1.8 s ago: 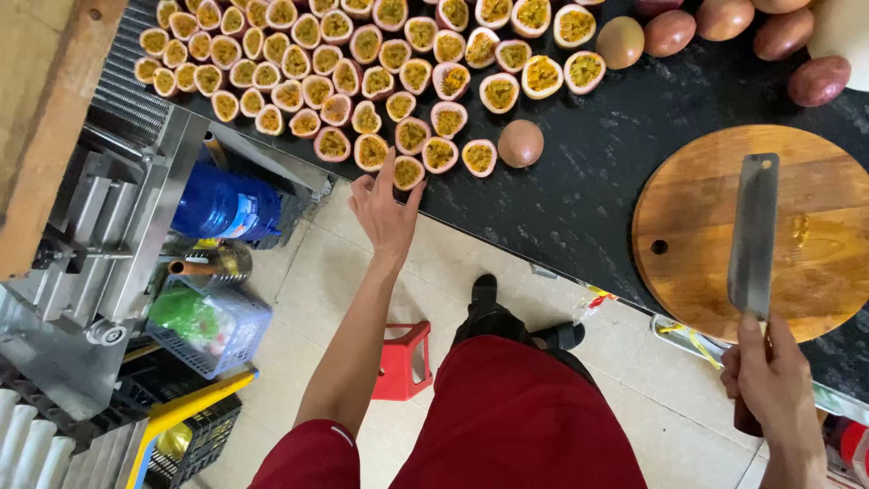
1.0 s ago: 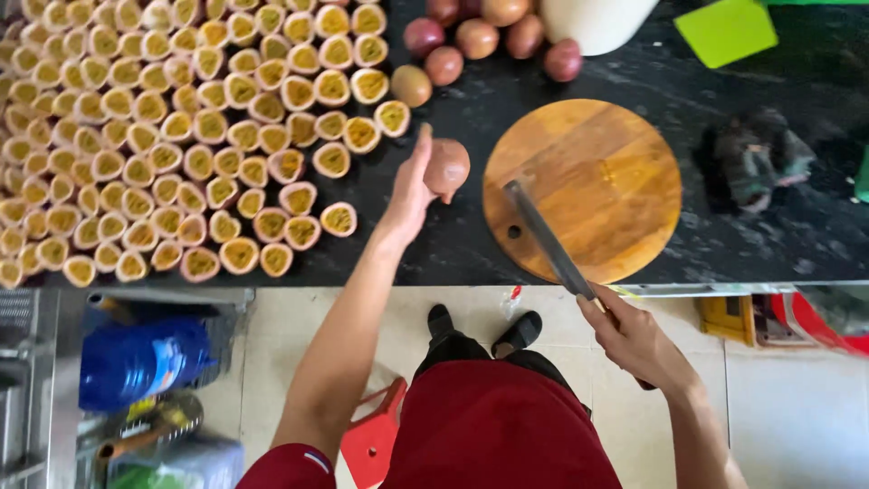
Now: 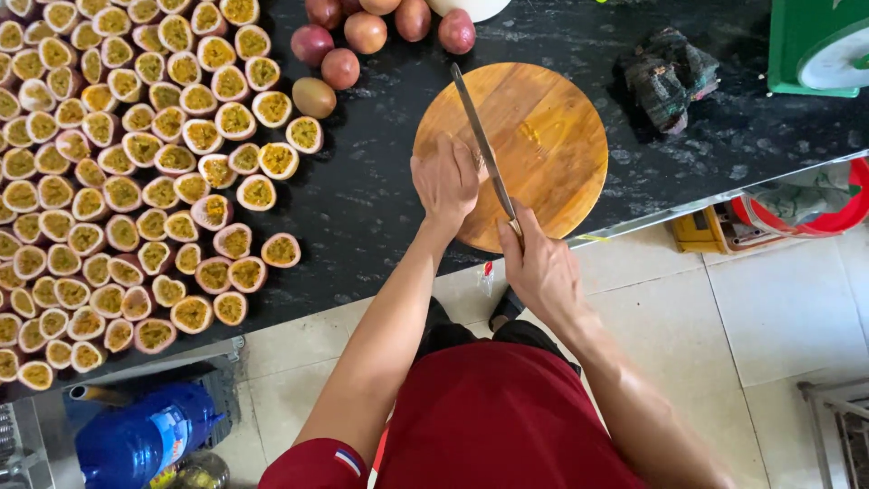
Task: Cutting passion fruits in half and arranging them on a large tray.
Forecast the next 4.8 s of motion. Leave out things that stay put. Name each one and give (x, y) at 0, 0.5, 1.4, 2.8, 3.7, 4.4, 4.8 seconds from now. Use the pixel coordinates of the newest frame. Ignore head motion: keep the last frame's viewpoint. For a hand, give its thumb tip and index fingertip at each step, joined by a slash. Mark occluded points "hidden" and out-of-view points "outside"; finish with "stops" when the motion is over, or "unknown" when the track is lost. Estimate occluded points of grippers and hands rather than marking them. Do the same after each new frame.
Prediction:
large knife with dark handle: (493, 170) (485, 170) (509, 178) (489, 200) (506, 232) (519, 230) (506, 224)
purple passion fruit half: hidden hidden hidden hidden (457, 171) (357, 200) (293, 219)
left hand: (466, 142)/(459, 152) (464, 136)/(463, 151) (474, 148)/(466, 144) (459, 151)/(452, 141) (431, 152)/(426, 146) (382, 216)/(349, 185) (319, 234)/(277, 211)
right hand: (502, 226)/(511, 201) (493, 228)/(503, 199) (513, 236)/(526, 208) (492, 258)/(503, 232) (514, 279)/(520, 255) (525, 273)/(529, 249) (515, 269)/(523, 248)

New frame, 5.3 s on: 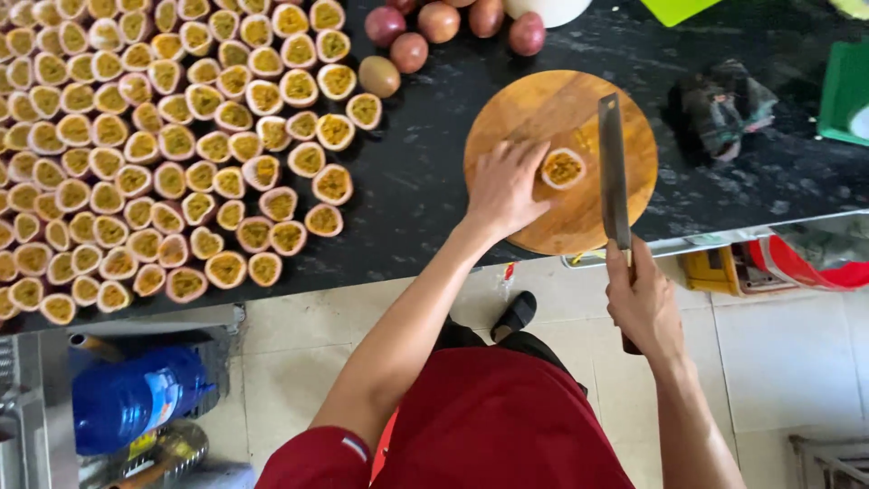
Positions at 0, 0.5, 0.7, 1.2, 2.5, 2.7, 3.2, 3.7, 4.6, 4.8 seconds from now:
large knife with dark handle: (616, 204) (533, 246) (587, 216) (578, 244) (578, 189) (553, 178) (551, 174) (551, 213) (561, 216) (553, 215)
purple passion fruit half: (562, 168) (449, 114) (387, 130) (369, 155) stops
yellowish whole passion fruit: (379, 76) (379, 76) (379, 76) (379, 76) (532, 158) (529, 162) (533, 151) (537, 151) hidden hidden
yellowish passion fruit half: hidden hidden hidden hidden hidden hidden hidden hidden (517, 157) (498, 166)
left hand: (559, 202)/(545, 139) (464, 137)/(431, 86) (406, 150)/(366, 109) (379, 174)/(355, 133) (527, 141)/(520, 147) (525, 139)/(519, 147) (523, 135)/(517, 146) (519, 137)/(514, 139) (501, 147)/(498, 129) (508, 187)/(495, 142)
right hand: (613, 248)/(616, 245) (565, 274)/(557, 264) (600, 258)/(591, 254) (602, 275)/(596, 270) (576, 240)/(585, 217) (554, 229)/(566, 205) (551, 229)/(561, 207) (550, 263)/(562, 237) (563, 257)/(569, 237) (556, 258)/(562, 237)

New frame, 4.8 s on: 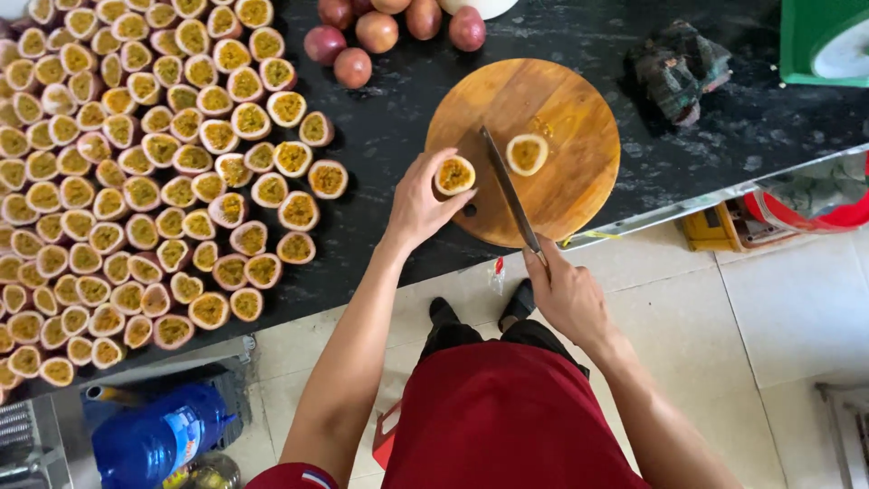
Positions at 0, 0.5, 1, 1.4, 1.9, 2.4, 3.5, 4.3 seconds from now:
large knife with dark handle: (520, 215) (525, 215) (585, 204) (597, 203) (583, 212) (579, 197) (578, 184) (591, 196)
yellowish passion fruit half: (455, 175) (336, 119) (322, 89) stops
yellowish passion fruit half: (527, 153) (527, 153) (527, 153) (537, 151) (435, 139) (519, 174) (531, 158) (558, 145)
left hand: (471, 193)/(452, 151) (361, 129)/(320, 94) (406, 91)/(379, 85) (545, 173)/(538, 116) (437, 158)/(421, 117) (500, 197)/(523, 161) (507, 186)/(503, 141) (534, 174)/(521, 138)
right hand: (528, 257)/(533, 235) (534, 260)/(538, 240) (584, 249)/(588, 238) (604, 248)/(607, 238) (597, 257)/(590, 261) (594, 237)/(593, 228) (600, 241)/(595, 225) (600, 243)/(609, 211)

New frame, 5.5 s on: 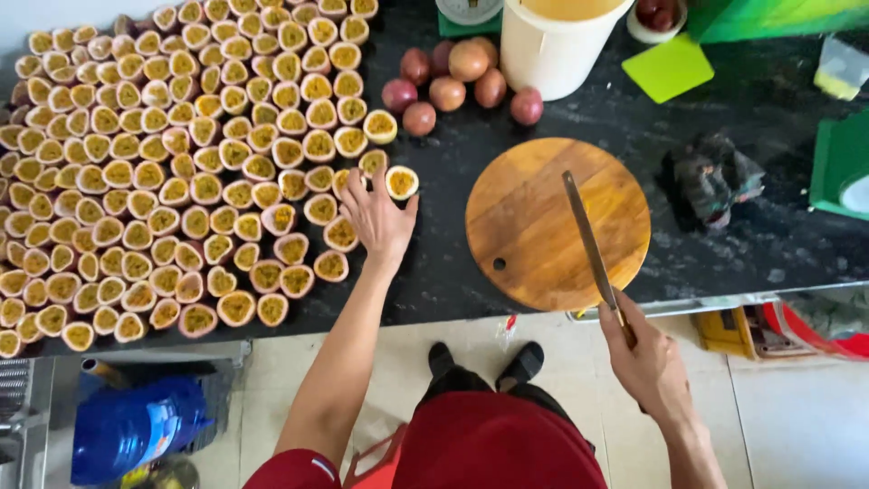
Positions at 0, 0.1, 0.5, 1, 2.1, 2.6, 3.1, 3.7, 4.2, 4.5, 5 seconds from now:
large knife with dark handle: (597, 266) (601, 261) (569, 296) (618, 258) (533, 227) (528, 264) (528, 273) (548, 265) (555, 254) (591, 259) (538, 288)
reddish whole passion fruit: (420, 118) (420, 118) (430, 111) (452, 164) (513, 213) (512, 211) hidden hidden hidden hidden hidden
reddish passion fruit half: hidden hidden hidden hidden hidden hidden (493, 207) (481, 227) (404, 209) stops
reddish passion fruit half: hidden hidden hidden hidden hidden hidden (543, 217) (543, 217) (543, 217) (543, 217) (461, 208)
left hand: (412, 191)/(381, 160) (426, 186)/(392, 160) (434, 124)/(419, 92) (437, 150)/(451, 161) (510, 193)/(508, 204) (519, 197)/(499, 192) (501, 188)/(491, 192) (490, 244)/(480, 205) (419, 221)/(401, 192) (537, 244)/(528, 197) (475, 223)/(454, 180)
right hand: (605, 314)/(617, 291) (609, 313)/(619, 289) (599, 330)/(595, 313) (637, 297)/(630, 282) (532, 281)/(546, 258) (528, 311)/(540, 289) (532, 313)/(542, 294) (549, 310)/(557, 285) (558, 301)/(564, 279) (591, 305)/(600, 292) (565, 319)/(559, 324)

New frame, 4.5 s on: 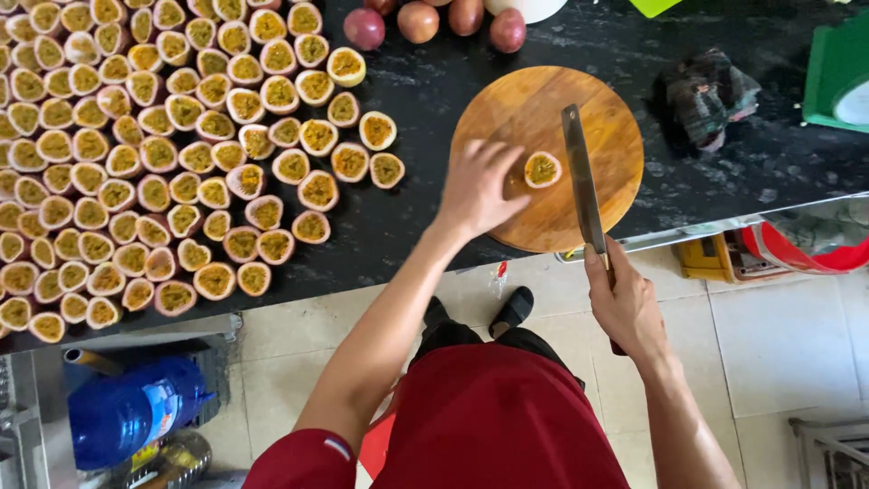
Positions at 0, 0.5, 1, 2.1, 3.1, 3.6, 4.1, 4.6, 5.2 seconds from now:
large knife with dark handle: (588, 206) (534, 241) (600, 203) (619, 195) (559, 188) (537, 171) (529, 201) (527, 212) (544, 213)
reddish passion fruit half: (542, 170) (449, 160) (353, 214) stops
dark purple whole passion fruit: (364, 29) (364, 29) (364, 29) (370, 29) (517, 158) (512, 155) (513, 151) hidden hidden
dark purple passion fruit half: hidden hidden hidden hidden hidden hidden hidden (494, 152) (473, 166)
left hand: (530, 195)/(518, 144) (464, 177)/(438, 131) (364, 223)/(338, 196) (382, 55)/(360, 13) (507, 135)/(501, 142) (510, 134)/(508, 146) (514, 132)/(500, 137) (498, 126)/(494, 136) (489, 189)/(470, 130)
right hand: (590, 254)/(597, 240) (564, 270)/(557, 276) (618, 243)/(610, 236) (627, 245)/(626, 239) (558, 232)/(572, 215) (536, 222)/(549, 198) (527, 249)/(539, 226) (527, 254)/(538, 233) (548, 252)/(557, 232)

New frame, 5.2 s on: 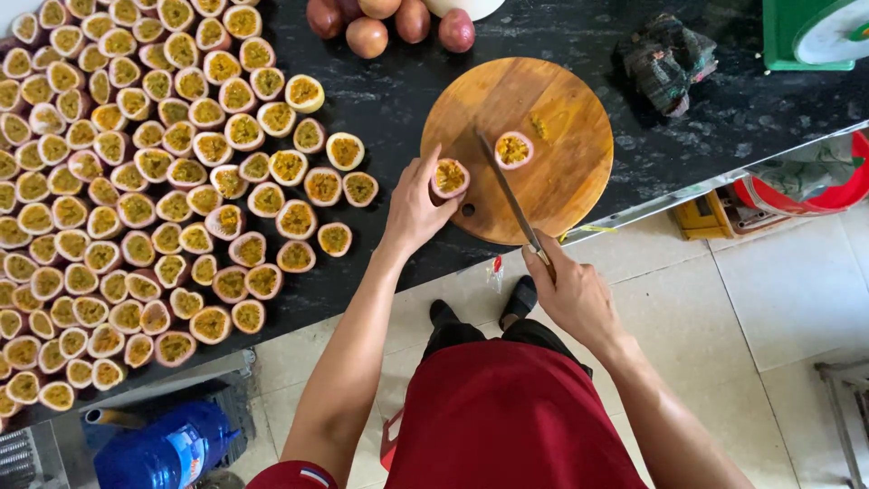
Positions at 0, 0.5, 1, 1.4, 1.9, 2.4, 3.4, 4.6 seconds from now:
large knife with dark handle: (520, 217) (515, 218) (535, 214) (562, 206) (582, 201) (516, 244) (554, 203) (557, 222)
dark purple passion fruit half: (448, 178) (461, 152) (438, 142) (344, 118) (346, 106) (346, 106) (346, 106) hidden
dark purple passion fruit half: (512, 149) (512, 149) (512, 149) (512, 149) (520, 157) (428, 116) (265, 313) hidden
left hand: (464, 201)/(437, 146) (473, 174)/(452, 135) (454, 157)/(423, 118) (361, 131)/(325, 100) (537, 185)/(503, 145) (438, 130)/(401, 90) (340, 293)/(302, 271) (384, 73)/(348, 36)
right hand: (530, 255)/(536, 233) (534, 270)/(540, 232) (544, 264)/(552, 230) (568, 254)/(579, 223) (588, 247)/(598, 223) (542, 275)/(532, 262) (575, 240)/(569, 242) (570, 261)/(569, 242)

